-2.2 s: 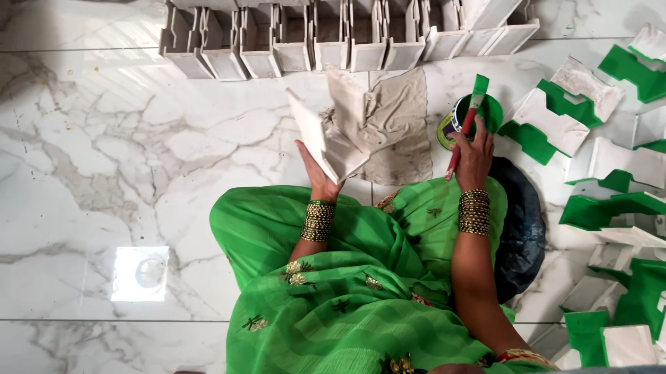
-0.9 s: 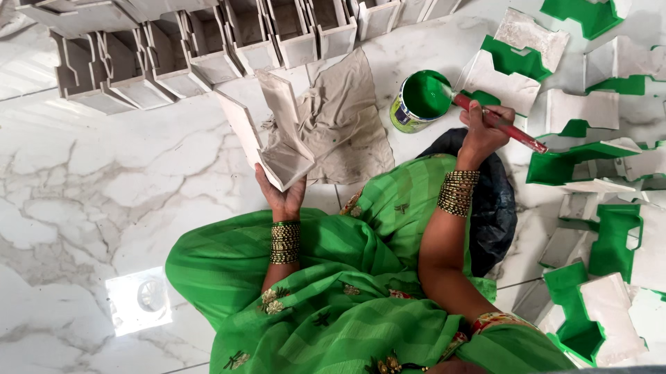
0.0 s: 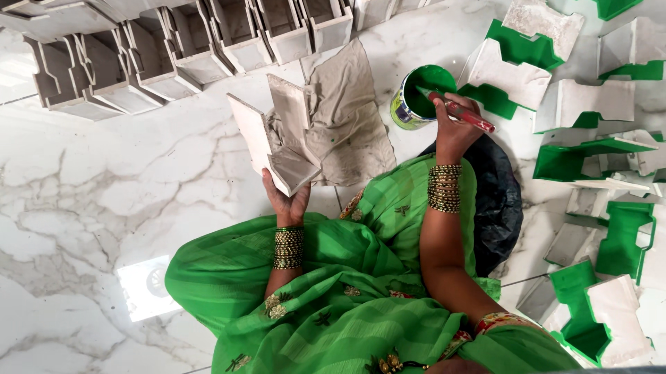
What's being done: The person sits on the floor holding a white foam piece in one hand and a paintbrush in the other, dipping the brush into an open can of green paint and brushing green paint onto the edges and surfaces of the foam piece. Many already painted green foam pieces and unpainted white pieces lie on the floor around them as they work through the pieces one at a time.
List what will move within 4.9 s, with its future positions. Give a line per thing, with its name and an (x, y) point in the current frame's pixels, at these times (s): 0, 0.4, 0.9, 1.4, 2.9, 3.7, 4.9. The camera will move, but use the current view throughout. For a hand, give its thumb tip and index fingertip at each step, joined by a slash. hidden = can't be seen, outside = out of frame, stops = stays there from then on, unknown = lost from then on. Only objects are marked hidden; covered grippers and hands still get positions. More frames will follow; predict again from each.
white U-shaped foam piece: (279, 145) (284, 141) (279, 139) (286, 136) (277, 122) (267, 127) (258, 131)
red-handled paintbrush: (455, 109) (474, 106) (504, 119) (509, 117) (375, 164) (368, 165) (365, 175)
left hand: (262, 171)/(278, 152) (268, 166)/(283, 149) (263, 164)/(278, 147) (267, 159)/(282, 144) (274, 160)/(285, 135) (266, 165)/(271, 139) (258, 173)/(263, 146)
right hand: (435, 97)/(449, 93) (457, 92)/(470, 91) (491, 110)/(502, 105) (496, 106)/(509, 102) (382, 174)/(389, 155) (374, 165)/(380, 152) (369, 176)/(376, 163)

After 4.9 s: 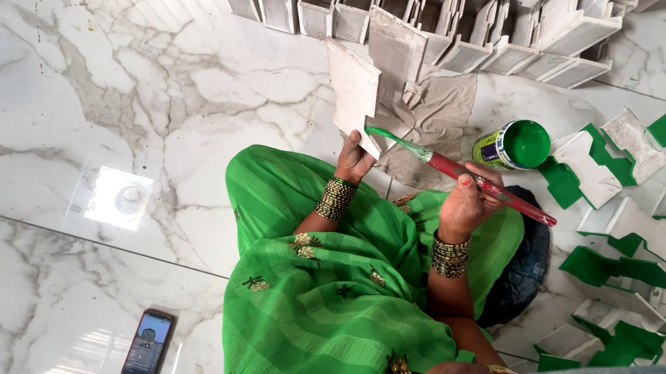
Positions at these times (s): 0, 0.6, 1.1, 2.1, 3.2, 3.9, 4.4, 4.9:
white U-shaped foam piece: (376, 93) (369, 93) (363, 93) (328, 90) (297, 99) (275, 107) (266, 110) (258, 110)
red-handled paintbrush: (461, 175) (467, 186) (476, 196) (417, 235) (395, 266) (367, 283) (346, 295) (333, 295)
left hand: (355, 127)/(366, 110) (350, 127)/(363, 109) (345, 124)/(358, 106) (329, 133)/(343, 114) (304, 143)/(315, 122) (280, 153)/(295, 127) (272, 156)/(288, 132) (263, 157)/(281, 130)
right hand: (467, 177)/(478, 169) (467, 184)/(480, 178) (474, 191)/(484, 187) (404, 230)/(424, 231) (381, 248)/(400, 250) (353, 264)/(371, 265) (331, 278)/(351, 280) (319, 275)/(333, 278)

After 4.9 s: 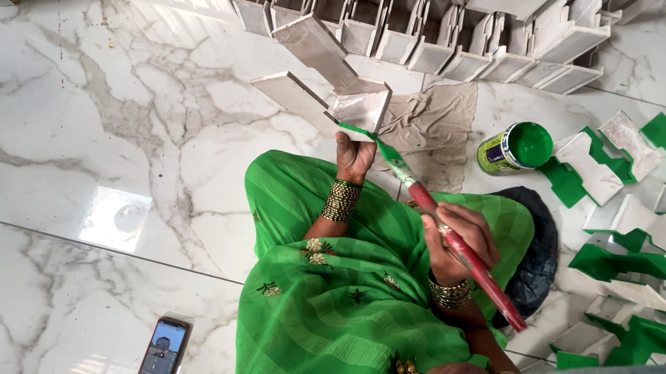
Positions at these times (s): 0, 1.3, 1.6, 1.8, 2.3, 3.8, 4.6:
white U-shaped foam piece: (333, 87) (341, 99) (361, 91) (412, 112) (428, 116) (427, 111) (428, 110)
red-handled paintbrush: (443, 226) (448, 218) (493, 202) (508, 198) (506, 185) (465, 184) (501, 175)
left hand: (337, 130)/(350, 107) (360, 133)/(367, 125) (337, 117)/(377, 109) (364, 116)/(402, 129) (383, 121)/(412, 129) (381, 116)/(416, 126) (381, 117)/(415, 125)
right hand: (426, 212)/(444, 210) (438, 222)/(464, 215) (476, 210)/(508, 211) (491, 199)/(515, 202) (487, 183)/(506, 184) (465, 195)/(458, 185) (485, 170)/(503, 172)

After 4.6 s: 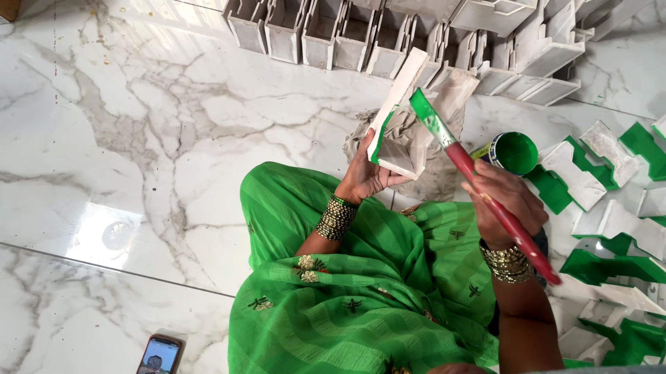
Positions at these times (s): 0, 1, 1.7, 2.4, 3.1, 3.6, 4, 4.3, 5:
red-handled paintbrush: (480, 182) (480, 187) (460, 209) (450, 241) (481, 222) (500, 178) (503, 182) (488, 179) (476, 185)
left hand: (368, 128)/(401, 136) (369, 130)/(403, 137) (369, 133)/(399, 137) (365, 135)/(388, 141) (365, 129)/(401, 136) (373, 132)/(408, 138) (372, 132)/(405, 137) (375, 133)/(408, 139) (370, 131)/(405, 134)
right hand: (465, 177)/(481, 178) (463, 182)/(485, 178) (445, 206)/(464, 205) (432, 238)/(448, 235) (462, 218)/(486, 222) (482, 174)/(509, 181) (485, 172)/(509, 175) (469, 178)/(490, 177) (468, 194)/(478, 202)

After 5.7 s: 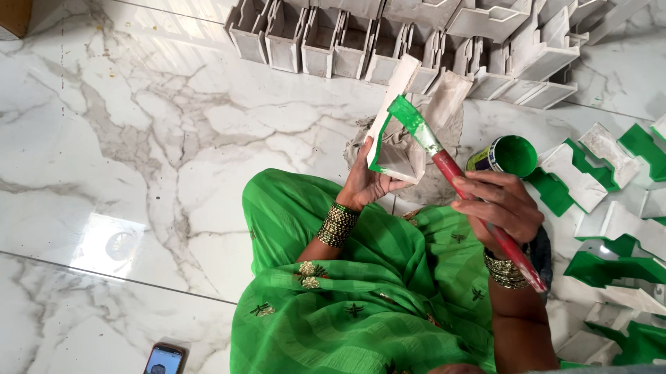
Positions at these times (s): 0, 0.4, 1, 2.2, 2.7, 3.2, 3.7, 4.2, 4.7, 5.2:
white U-shaped foam piece: (408, 126) (408, 126) (408, 126) (408, 126) (400, 131) (401, 128) (401, 127) (403, 127) (414, 131) (433, 140)
red-handled paintbrush: (464, 190) (473, 178) (482, 162) (606, 145) (603, 184) (564, 157) (580, 166) (583, 190) (585, 161) (524, 146)
left hand: (368, 137)/(401, 140) (367, 137)/(399, 142) (368, 136)/(398, 141) (367, 134)/(398, 141) (369, 136)/(396, 144) (373, 132)/(397, 143) (372, 132)/(397, 141) (373, 133)/(398, 142) (382, 134)/(407, 147) (397, 139)/(421, 152)
right hand: (456, 196)/(460, 202) (465, 184)/(467, 192) (472, 166)/(474, 178) (591, 142)/(621, 142) (589, 171)/(610, 178) (544, 150)/(558, 150) (571, 150)/(580, 155) (587, 177)/(589, 183) (587, 170)/(607, 169) (527, 157)/(548, 149)

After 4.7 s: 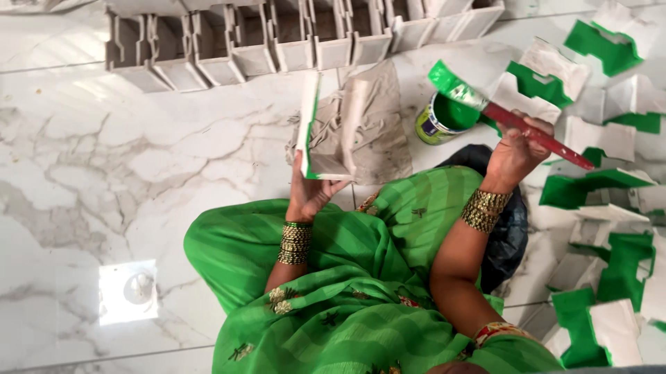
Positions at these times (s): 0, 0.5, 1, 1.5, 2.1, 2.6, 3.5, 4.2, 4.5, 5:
white U-shaped foam piece: (330, 135) (351, 138) (353, 138) (353, 136) (353, 134) (355, 135) (360, 136) (281, 117) (262, 121) (228, 136)
red-handled paintbrush: (508, 117) (438, 126) (437, 123) (451, 125) (452, 129) (442, 152) (485, 131) (400, 181) (394, 184) (368, 205)
left hand: (296, 151)/(330, 153) (312, 151)/(346, 153) (313, 152)/(345, 153) (315, 151)/(342, 151) (315, 151)/(342, 151) (314, 151)/(342, 148) (319, 154)/(345, 154) (260, 153)/(310, 138) (251, 159)/(288, 134) (243, 178)/(271, 137)
right hand: (512, 128)/(533, 119) (443, 138)/(462, 121) (441, 132)/(461, 117) (452, 134)/(475, 123) (454, 141)/(478, 127) (431, 162)/(452, 148) (487, 145)/(514, 132) (393, 194)/(416, 172) (392, 190)/(414, 174) (363, 211)/(386, 198)

